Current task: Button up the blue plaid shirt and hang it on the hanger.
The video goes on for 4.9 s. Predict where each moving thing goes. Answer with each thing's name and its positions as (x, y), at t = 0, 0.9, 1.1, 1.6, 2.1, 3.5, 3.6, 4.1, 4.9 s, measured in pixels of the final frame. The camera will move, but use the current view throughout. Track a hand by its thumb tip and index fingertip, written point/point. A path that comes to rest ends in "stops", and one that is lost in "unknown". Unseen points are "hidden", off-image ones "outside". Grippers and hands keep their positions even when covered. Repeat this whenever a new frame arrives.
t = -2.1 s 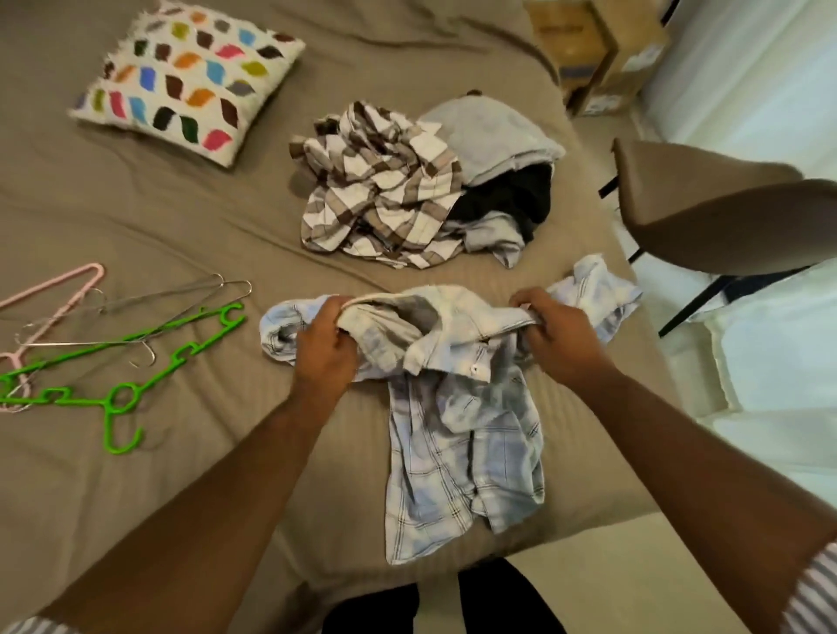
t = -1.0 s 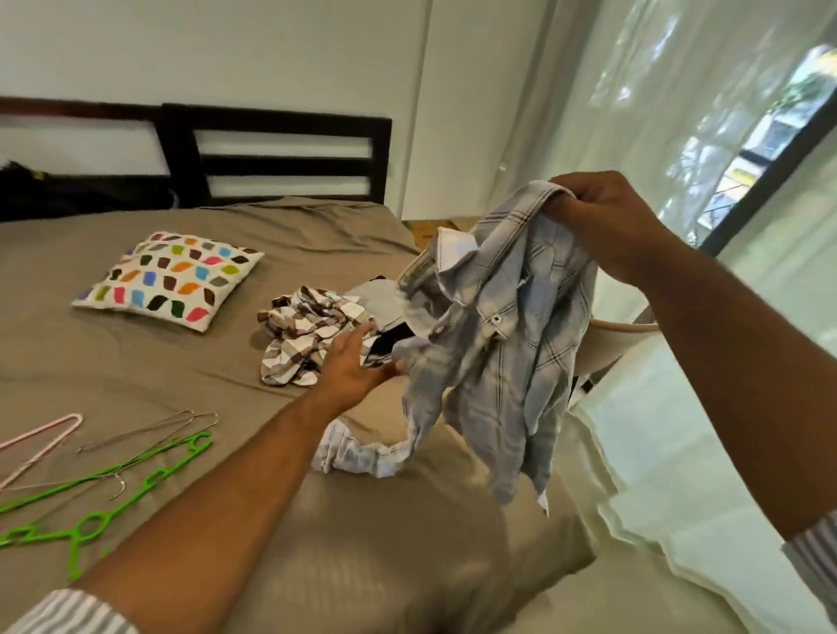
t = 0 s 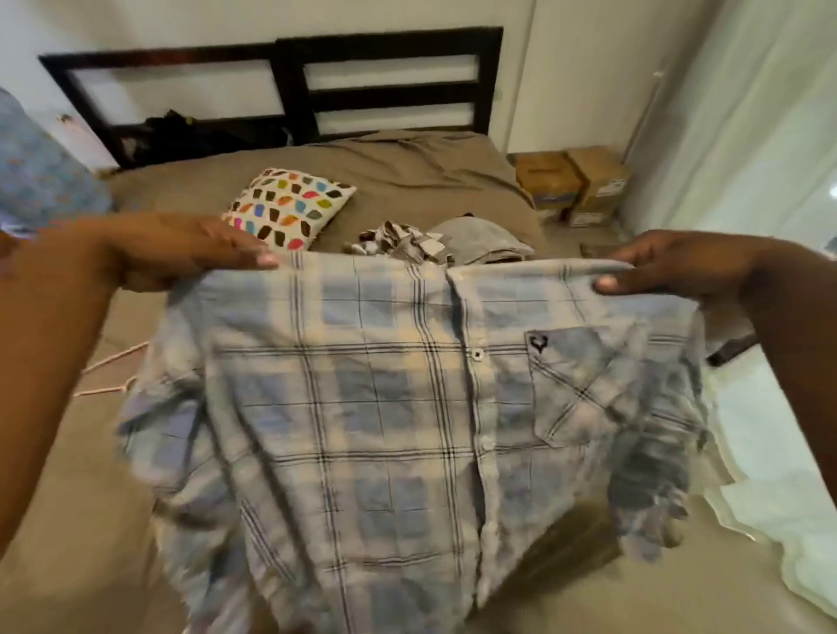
blue plaid shirt: (418, 431) (437, 404) (434, 420) (438, 410) (441, 439) (428, 452) (430, 456) (428, 438) (428, 438)
green plastic hanger: (224, 383) (224, 383) (224, 383) (224, 383) (224, 383) (275, 389) (288, 390) (317, 376) (374, 355)
metal wire hanger: (231, 360) (231, 360) (231, 360) (231, 360) (231, 360) (258, 363) (265, 365) stops
metal wire hanger: (216, 350) (216, 350) (216, 350) (216, 350) (216, 350) (240, 371) (249, 376) (258, 378) (245, 380)
left hand: (271, 264)/(284, 275) (375, 471)/(369, 456) (333, 519)/(330, 507) (403, 368)/(383, 367) (386, 418)/(384, 420) (294, 397)/(298, 397) (311, 392)/(313, 395) (336, 375)/(338, 369) (252, 419)/(246, 399)
right hand: (600, 284)/(591, 301) (495, 429)/(503, 438) (522, 470)/(523, 466) (481, 355)/(500, 382) (504, 406)/(517, 417) (405, 428)/(411, 397) (405, 429)/(412, 398) (311, 431)/(319, 402) (383, 386)/(378, 369)

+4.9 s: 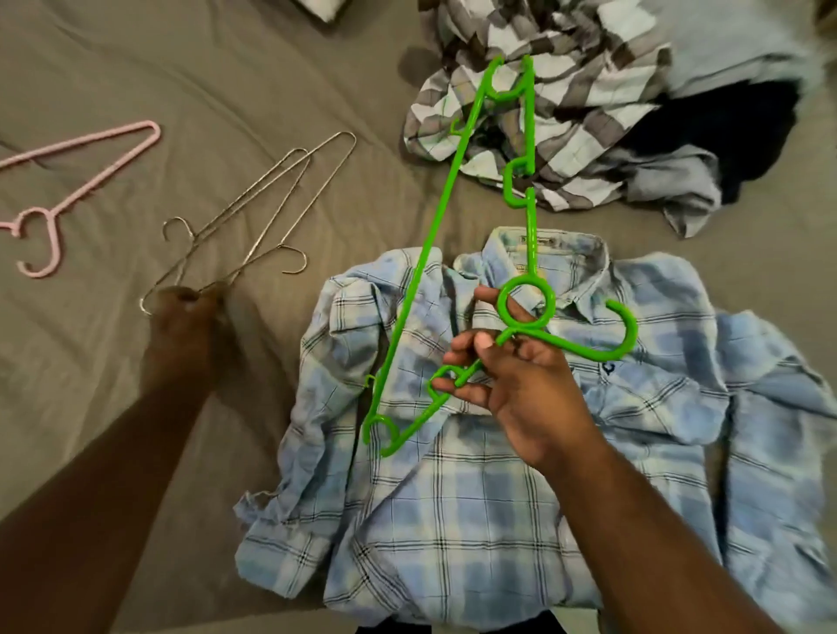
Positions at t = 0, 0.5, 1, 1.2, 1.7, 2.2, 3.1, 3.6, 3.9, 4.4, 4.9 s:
blue plaid shirt: (536, 451) (536, 451) (536, 451) (536, 451) (554, 432) (538, 439) (577, 411) (566, 421) (579, 412) (576, 426) (570, 433)
green plastic hanger: (477, 275) (466, 296) (563, 283) (706, 196) (831, 65) (601, 151) (632, 198) (615, 238) (578, 242) (566, 262) (566, 262)
left hand: (222, 328)/(214, 290) (420, 326)/(416, 308) (500, 341)/(518, 327) (556, 320)/(562, 300) (548, 287)/(529, 306) (488, 297)/(494, 282) (511, 232)/(527, 229) (480, 247)/(471, 234) (545, 279)/(548, 247) (541, 315)/(554, 294) (566, 315)/(563, 310)
right hand: (478, 339)/(472, 299) (467, 366)/(459, 330) (656, 301)/(582, 292) outside/(778, 198) outside (669, 146)/(624, 147) (686, 177)/(672, 203) (647, 241)/(668, 275) (642, 227)/(644, 238) (559, 314)/(568, 320) (576, 314)/(577, 323)

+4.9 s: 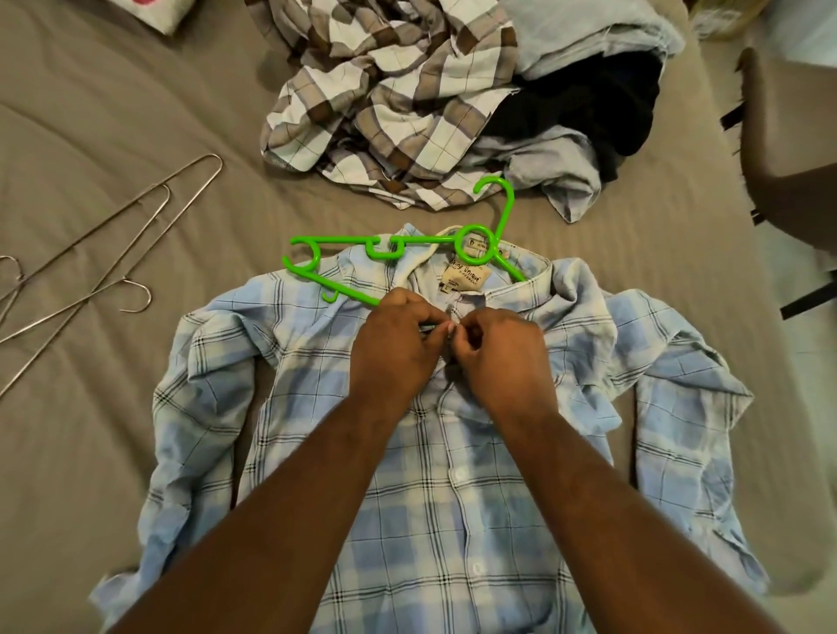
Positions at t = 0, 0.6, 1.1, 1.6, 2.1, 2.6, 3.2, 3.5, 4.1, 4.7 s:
blue plaid shirt: (445, 457) (443, 459) (445, 460) (442, 461) (437, 453) (438, 452) (467, 437) (468, 432) (462, 437) (460, 453)
green plastic hanger: (458, 261) (458, 261) (458, 261) (458, 261) (456, 267) (486, 248) (568, 237) (596, 216) (589, 233) (451, 254)
left hand: (449, 322)/(449, 316) (431, 322)/(434, 322) (449, 330)/(440, 323) (446, 339)/(442, 324) (422, 311)/(396, 320) (420, 321)/(337, 268) (342, 249)/(344, 254) (352, 233)/(357, 242) (339, 206)/(357, 224) (391, 237)/(398, 228)
right hand: (458, 320)/(464, 329) (458, 328)/(454, 333) (455, 321)/(454, 330) (453, 325)/(453, 324) (500, 281)/(527, 288) (508, 243)/(518, 246) (587, 232)/(601, 262) (611, 209)/(606, 215) (602, 231)/(596, 233) (488, 238)/(491, 241)

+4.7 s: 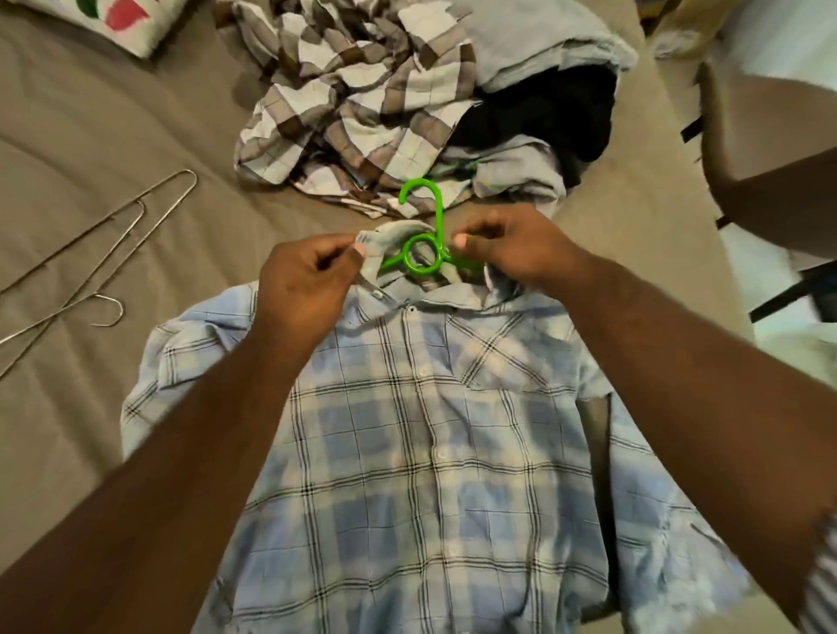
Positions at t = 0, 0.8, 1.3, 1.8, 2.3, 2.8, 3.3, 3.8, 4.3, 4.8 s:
blue plaid shirt: (425, 451) (421, 425) (419, 415) (417, 409) (412, 418) (414, 419) (415, 420) stops
left hand: (356, 242)/(365, 234) (370, 237)/(353, 245) (389, 240)/(380, 244) (400, 247)/(401, 244) (400, 269)/(401, 260) (404, 277)/(403, 270) (414, 279)/(413, 272) (412, 287)/(410, 275) (412, 297)/(414, 273) (417, 290)/(423, 289)
right hand: (456, 242)/(459, 245) (417, 252)/(459, 255) (437, 259)/(438, 266) (422, 266)/(424, 265) (414, 281)/(416, 271) (418, 285)/(418, 279) (419, 295)/(421, 289) (424, 292)/(420, 282) (429, 300)/(427, 298) (427, 299)/(427, 297)

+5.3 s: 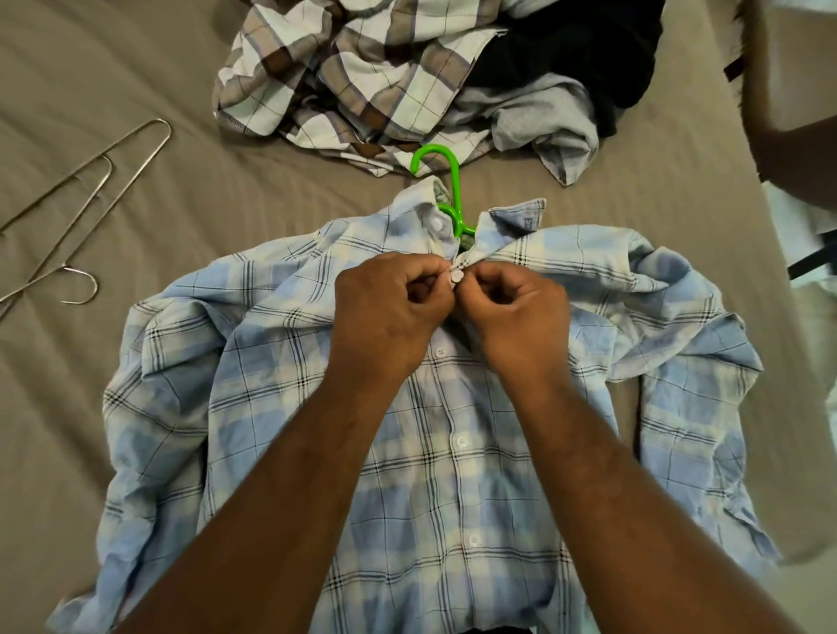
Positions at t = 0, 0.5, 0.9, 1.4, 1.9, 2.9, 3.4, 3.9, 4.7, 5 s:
blue plaid shirt: (439, 418) (439, 416) (431, 435) hidden hidden hidden hidden hidden hidden hidden
left hand: (445, 270)/(447, 264) (428, 289)/(433, 286) (445, 316)/(453, 310) unknown
right hand: (463, 279)/(455, 280) (502, 246)/(490, 263) (429, 175)/(452, 202) unknown

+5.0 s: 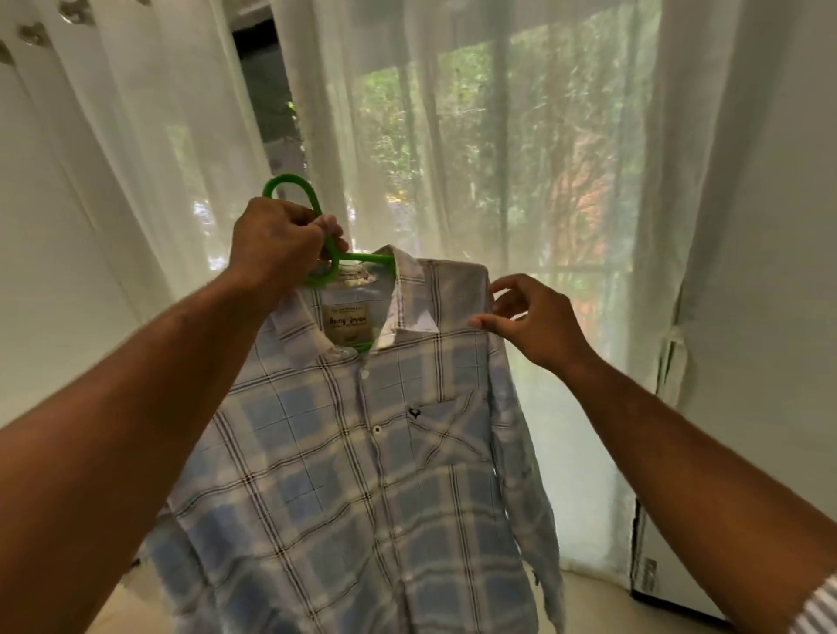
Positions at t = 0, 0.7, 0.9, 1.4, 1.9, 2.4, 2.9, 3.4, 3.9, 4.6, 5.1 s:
blue plaid shirt: (379, 464) (436, 401) (496, 390) (673, 330) outside outside hidden hidden hidden hidden hidden
green plastic hanger: (327, 265) (434, 242) (494, 229) (686, 165) outside outside hidden hidden hidden hidden hidden
left hand: (331, 214)/(338, 225) (438, 203)/(444, 217) (503, 189)/(507, 203) (707, 119)/(713, 136) outside outside unknown
right hand: (470, 326)/(491, 295) (577, 257)/(575, 261) (652, 233)/(640, 241) outside outside unknown

